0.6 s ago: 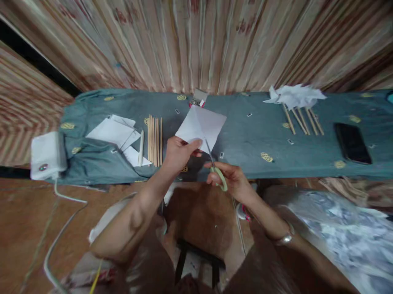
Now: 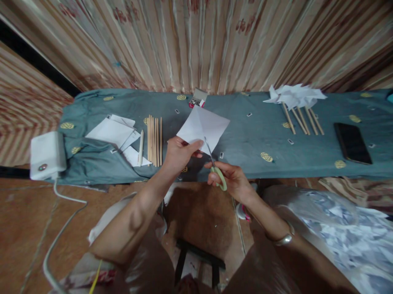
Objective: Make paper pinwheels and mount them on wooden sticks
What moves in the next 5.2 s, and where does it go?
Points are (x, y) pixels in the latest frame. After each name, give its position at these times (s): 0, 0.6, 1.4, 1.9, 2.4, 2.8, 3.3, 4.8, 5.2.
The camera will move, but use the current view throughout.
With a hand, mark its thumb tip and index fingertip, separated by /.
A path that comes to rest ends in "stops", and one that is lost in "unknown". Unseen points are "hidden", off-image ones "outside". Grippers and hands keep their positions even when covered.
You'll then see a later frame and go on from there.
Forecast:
white paper square: (203, 129) (204, 130) (204, 131) (203, 130) (197, 125) (218, 141) (222, 145) (205, 129) (204, 129)
green-handled scissors: (214, 167) (214, 167) (214, 167) (213, 169) (221, 172) (243, 149) (245, 144) (218, 169) (217, 169)
left hand: (206, 142)/(201, 141) (206, 143)/(202, 144) (206, 143)/(202, 144) (205, 142)/(200, 142) (198, 137)/(194, 133) (209, 148)/(210, 145) (213, 142)/(210, 141) (195, 127)/(197, 132) (192, 127)/(196, 128)
right hand: (210, 175)/(206, 168) (209, 175)/(207, 168) (208, 175)/(207, 169) (208, 179)/(205, 174) (218, 182)/(213, 178) (241, 150)/(232, 153) (230, 150)/(233, 144) (217, 179)/(208, 175) (215, 179)/(207, 176)

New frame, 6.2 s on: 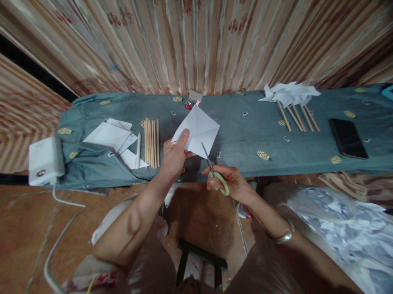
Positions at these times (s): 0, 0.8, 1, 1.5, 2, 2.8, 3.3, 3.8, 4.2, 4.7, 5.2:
white paper square: (199, 131) (201, 134) (202, 135) (202, 135) (202, 135) (199, 134) (205, 144) (218, 150) (213, 140) (206, 134) (191, 125)
green-handled scissors: (212, 170) (213, 168) (213, 169) (213, 168) (213, 169) (212, 173) (243, 153) (241, 143) (238, 141) (227, 148) (216, 168)
left hand: (188, 130)/(192, 132) (192, 131)/(194, 133) (193, 132)/(195, 135) (194, 133)/(195, 137) (193, 133)/(195, 137) (190, 130)/(194, 135) (200, 137)/(198, 142) (207, 140)/(215, 146) (218, 149)/(213, 149) (209, 142)/(203, 143) (193, 132)/(189, 132)
right hand: (206, 182)/(204, 176) (207, 182)/(206, 176) (207, 181)/(206, 175) (207, 180)/(207, 175) (207, 181)/(207, 176) (205, 184)/(205, 181) (232, 159)/(232, 155) (225, 150)/(231, 145) (222, 144)/(226, 140) (210, 154)/(218, 151) (206, 174)/(206, 171)

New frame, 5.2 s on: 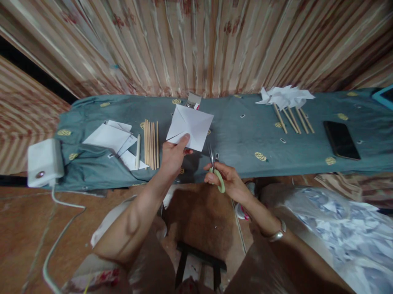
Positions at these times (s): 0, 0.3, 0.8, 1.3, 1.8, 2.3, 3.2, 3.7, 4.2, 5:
white paper square: (190, 127) (197, 132) (201, 134) (201, 134) (200, 134) (199, 134) (204, 138) stops
left hand: (192, 134)/(188, 134) (197, 139)/(196, 140) (200, 142)/(199, 142) (200, 143)/(198, 142) (199, 142)/(198, 142) (199, 142)/(198, 141) (205, 146)/(201, 146) stops

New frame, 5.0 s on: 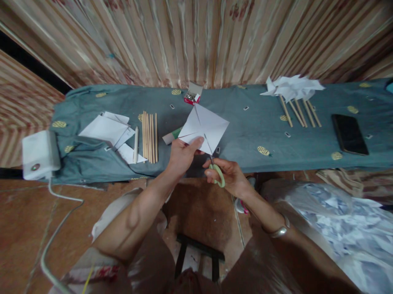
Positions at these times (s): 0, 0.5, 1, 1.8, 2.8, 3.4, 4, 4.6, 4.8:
white paper square: (203, 129) (202, 127) (199, 125) (222, 151) (244, 129) (213, 125) (188, 118) (193, 121) (193, 122)
green-handled scissors: (213, 164) (212, 165) (242, 149) (244, 136) (275, 122) (238, 125) (214, 159) (213, 163) (213, 163)
left hand: (206, 138)/(201, 137) (204, 135)/(199, 137) (199, 133)/(196, 132) (224, 156)/(220, 155) (218, 152)/(219, 157) (206, 129)/(209, 127) (181, 122)/(190, 117) (186, 125)/(195, 121) (187, 124)/(195, 121)
right hand: (203, 172)/(206, 171) (203, 173)/(203, 172) (232, 153)/(230, 153) (227, 142)/(232, 136) (250, 126)/(260, 124) (224, 124)/(227, 125) (209, 168)/(205, 167) (206, 172)/(204, 170) (205, 172)/(205, 169)

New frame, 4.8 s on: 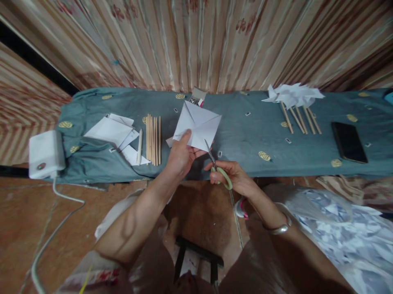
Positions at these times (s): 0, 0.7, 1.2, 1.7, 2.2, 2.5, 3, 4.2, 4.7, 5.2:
white paper square: (197, 127) (197, 126) (200, 128) (202, 129) (204, 130) (204, 132) (206, 133) (206, 133) (198, 132) (209, 142)
green-handled scissors: (216, 167) (216, 166) (216, 165) (218, 165) (219, 165) (219, 165) (220, 166) (219, 165) (244, 158) (248, 143)
left hand: (191, 129)/(199, 125) (190, 130)/(198, 124) (195, 130)/(201, 127) (196, 132)/(204, 128) (198, 134)/(207, 130) (199, 135)/(208, 133) (201, 135)/(209, 135) (199, 136)/(209, 134) (194, 134)/(195, 131) (208, 147)/(214, 146)
right hand: (209, 175)/(207, 173) (208, 176)/(208, 174) (208, 176)/(208, 172) (210, 175)/(211, 172) (210, 175)/(211, 173) (210, 174)/(211, 172) (211, 174)/(212, 172) (210, 174)/(210, 171) (235, 168)/(239, 161) (248, 149)/(252, 143)

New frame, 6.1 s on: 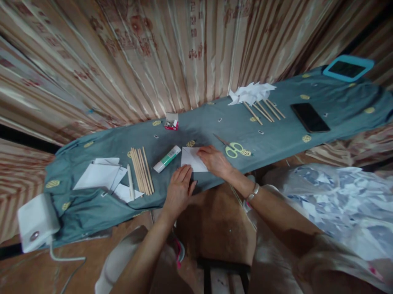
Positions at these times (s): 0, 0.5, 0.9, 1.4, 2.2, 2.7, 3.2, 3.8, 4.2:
green and white glue stick: (167, 159) (167, 159) (167, 159) (167, 159) (170, 159) (181, 154) (210, 144) (216, 145) (211, 143)
white glue stick cap: (156, 168) (156, 168) (156, 168) (156, 168) (158, 169) (167, 167) (178, 165) (165, 164) (156, 163)
left hand: (196, 181)/(196, 170) (186, 183)/(186, 174) (180, 181)/(181, 176) (193, 180)/(194, 171) (164, 167)/(161, 158) (176, 163)/(176, 159) (186, 163)/(186, 160) (175, 164)/(178, 154) (203, 175)/(201, 163)
right hand: (201, 157)/(196, 158) (201, 156)/(196, 156) (203, 155)/(197, 155) (203, 152)/(201, 147) (208, 144)/(204, 142) (192, 158)/(192, 155) (205, 144)/(207, 148) (208, 146)/(211, 147) (199, 151)/(205, 148)

